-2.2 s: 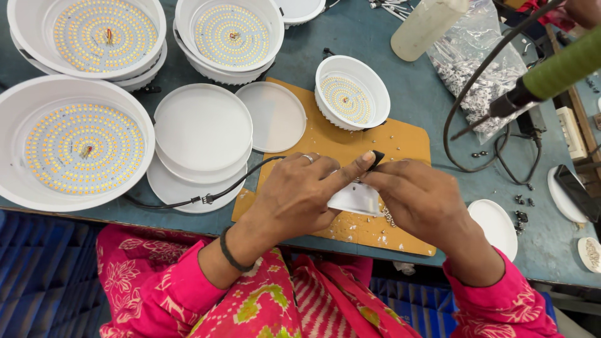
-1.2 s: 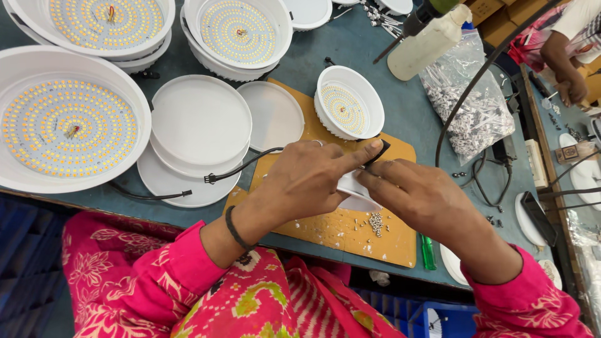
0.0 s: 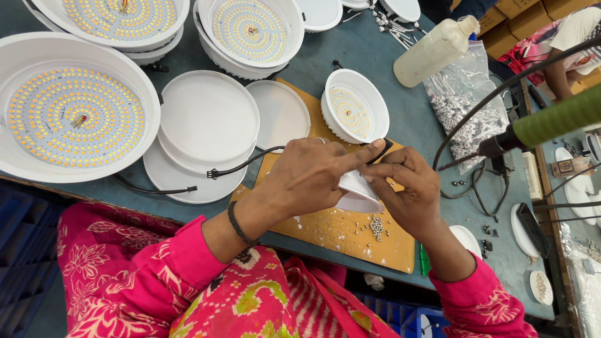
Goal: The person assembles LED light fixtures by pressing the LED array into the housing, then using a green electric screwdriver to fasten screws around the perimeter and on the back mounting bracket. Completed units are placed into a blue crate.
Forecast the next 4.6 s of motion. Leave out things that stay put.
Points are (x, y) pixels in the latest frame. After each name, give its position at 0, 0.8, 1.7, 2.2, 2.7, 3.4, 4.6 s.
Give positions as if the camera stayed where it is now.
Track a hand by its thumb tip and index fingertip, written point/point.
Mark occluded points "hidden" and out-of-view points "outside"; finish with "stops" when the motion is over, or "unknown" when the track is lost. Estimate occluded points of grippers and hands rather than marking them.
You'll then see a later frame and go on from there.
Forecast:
green electric screwdriver: (549, 124) (549, 124) (499, 81) (531, 164) (517, 179) (509, 184) (495, 184)
left hand: (346, 186)/(381, 141) (328, 185)/(375, 141) (320, 180)/(366, 144) (324, 185)/(370, 151) (321, 195)/(370, 165) (320, 197)/(370, 167) (326, 185)/(374, 153)
right hand: (369, 177)/(368, 166) (363, 181)/(360, 167) (584, 27)/outside outside/(574, 125) (598, 166)/(545, 145) (559, 171)/(525, 160) (527, 159)/(510, 160)

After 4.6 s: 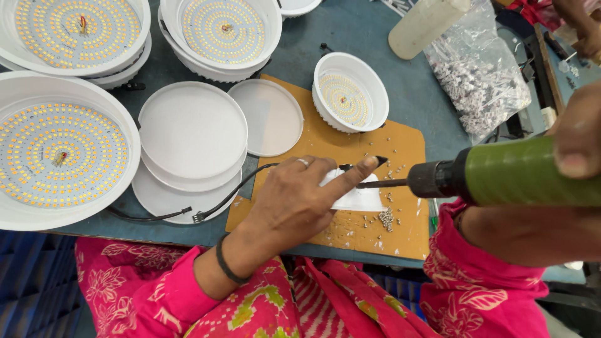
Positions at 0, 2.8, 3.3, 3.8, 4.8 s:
green electric screwdriver: (516, 173) hidden hidden hidden (510, 81)
white round light fixture with black clips and cable: hidden outside outside outside (325, 225)
left hand: (328, 193)/(375, 157) outside outside outside (332, 227)/(337, 183)

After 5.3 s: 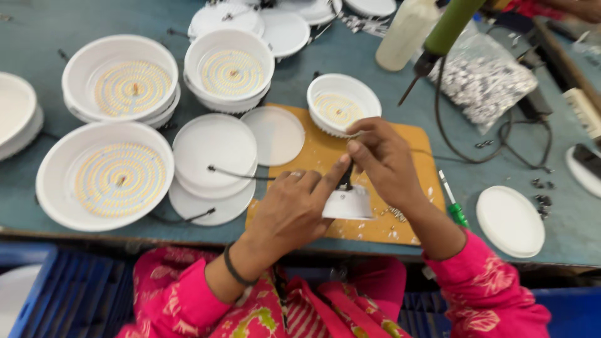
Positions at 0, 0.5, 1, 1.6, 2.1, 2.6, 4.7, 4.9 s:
green electric screwdriver: (448, 28) (440, 24) (505, 177) (503, 183) (501, 169) (464, 73) (482, 26) (478, 68)
white round light fixture with black clips and cable: (329, 201) (328, 205) (325, 203) (322, 203) (324, 196) (331, 183) (332, 199) (323, 189)
left hand: (325, 211)/(341, 155) (326, 212)/(346, 162) (334, 211)/(354, 156) (333, 212)/(356, 153) (335, 203)/(358, 147) (340, 190)/(355, 132) (330, 203)/(352, 154) (328, 194)/(339, 140)
right hand: (356, 150)/(355, 138) outside (548, 157)/outside (522, 164)/(591, 189) (540, 154)/outside (568, 25)/(492, 38) outside (507, 35)/outside

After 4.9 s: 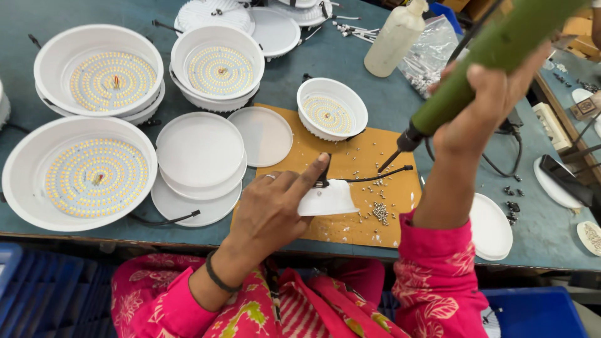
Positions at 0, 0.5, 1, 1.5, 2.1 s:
green electric screwdriver: (455, 94) (512, 210) (489, 196) (501, 134) hidden
white round light fixture with black clips and cable: (306, 198) (310, 204) (306, 203) (313, 205) (301, 173)
left hand: (311, 203)/(323, 151) (314, 209)/(344, 161) (313, 206)/(344, 161) (317, 207)/(351, 165) (304, 198)/(314, 159)
right hand: (483, 63)/(532, 22) (498, 197)/(549, 209) (484, 183)/(506, 205) (506, 96)/(521, 85) (359, 210)/(363, 208)

